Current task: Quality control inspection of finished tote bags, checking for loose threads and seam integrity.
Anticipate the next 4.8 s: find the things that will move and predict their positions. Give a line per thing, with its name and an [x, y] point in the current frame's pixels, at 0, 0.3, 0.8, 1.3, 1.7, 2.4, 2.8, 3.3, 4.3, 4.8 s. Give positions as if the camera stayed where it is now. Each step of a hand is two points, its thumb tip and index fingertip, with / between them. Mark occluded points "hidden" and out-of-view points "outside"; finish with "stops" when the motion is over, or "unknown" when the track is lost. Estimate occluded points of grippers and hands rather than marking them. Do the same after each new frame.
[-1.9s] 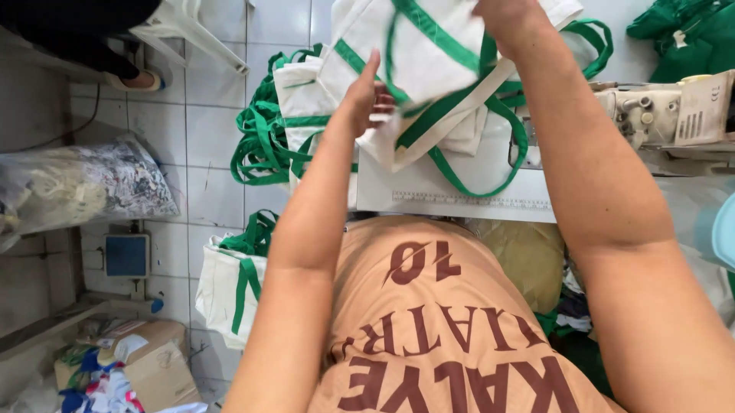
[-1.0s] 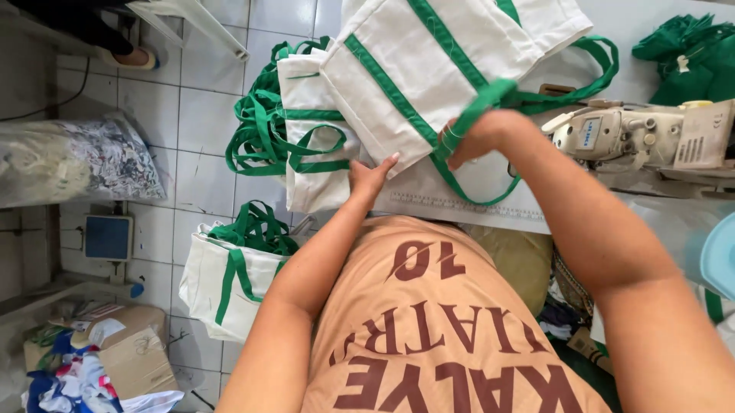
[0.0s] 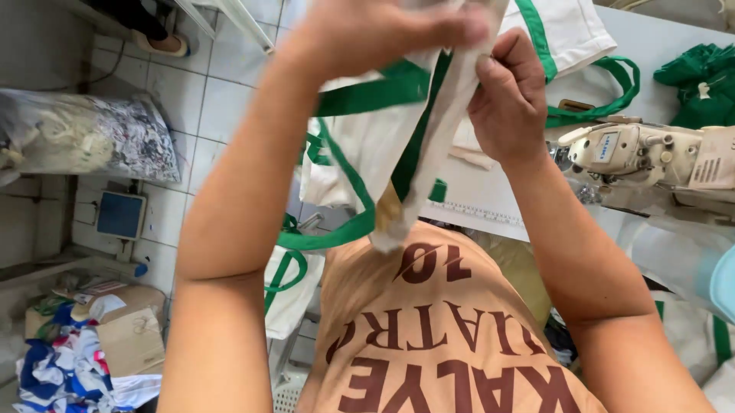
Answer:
white tote bag with green handles and zipper: [385, 143] [412, 137] [413, 142] [426, 128] [425, 127] [427, 130] [423, 132] stops
right hand: [479, 64]/[490, 69] [477, 131]/[481, 129] [460, 111]/[460, 117] [476, 143]/[474, 137] [564, 194]/[569, 194] [566, 190]/[570, 192] [506, 170]/[508, 162] [488, 163]/[489, 156] stops

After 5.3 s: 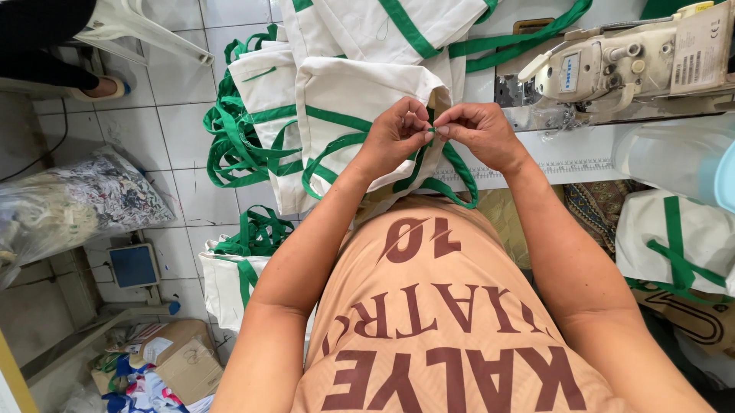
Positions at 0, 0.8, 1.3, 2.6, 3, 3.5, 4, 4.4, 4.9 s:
white tote bag with green handles and zipper: [361, 126] [360, 125] [358, 126] [357, 114] stops
small metal zipper slider: [433, 130] [423, 109] [430, 102] [418, 106] stops
left hand: [432, 135]/[429, 118] [418, 111]/[424, 99] [422, 102]/[427, 89] [415, 105]/[417, 89] stops
right hand: [436, 129]/[436, 124] [437, 98]/[435, 92] [430, 94]/[432, 92] [423, 100]/[422, 98] stops

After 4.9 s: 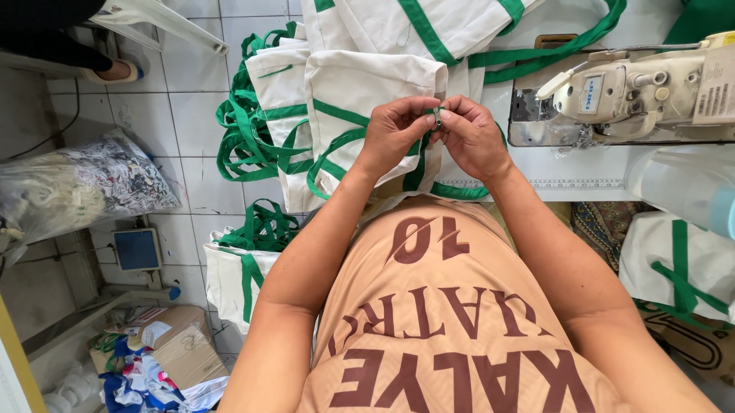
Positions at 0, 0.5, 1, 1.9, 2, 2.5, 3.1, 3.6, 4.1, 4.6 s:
white tote bag with green handles and zipper: [370, 119] [369, 120] [390, 106] [390, 115] [384, 114] [384, 114] [386, 123] stops
small metal zipper slider: [438, 117] [437, 121] [438, 124] [451, 142] [450, 143] [450, 150] [451, 139] [452, 132] stops
left hand: [435, 118]/[438, 101] [433, 122]/[437, 107] [436, 126]/[440, 110] [448, 141]/[453, 111] [446, 143]/[453, 124] [442, 151]/[450, 152] [445, 137]/[449, 132] [445, 133]/[447, 138] stops
right hand: [442, 113]/[438, 112] [441, 115]/[439, 113] [441, 119]/[438, 117] [451, 135]/[451, 131] [450, 135]/[449, 132] [446, 137]/[446, 136] [457, 135]/[456, 131] [453, 139]/[454, 136] [454, 136]/[453, 142] [446, 137]/[446, 135]

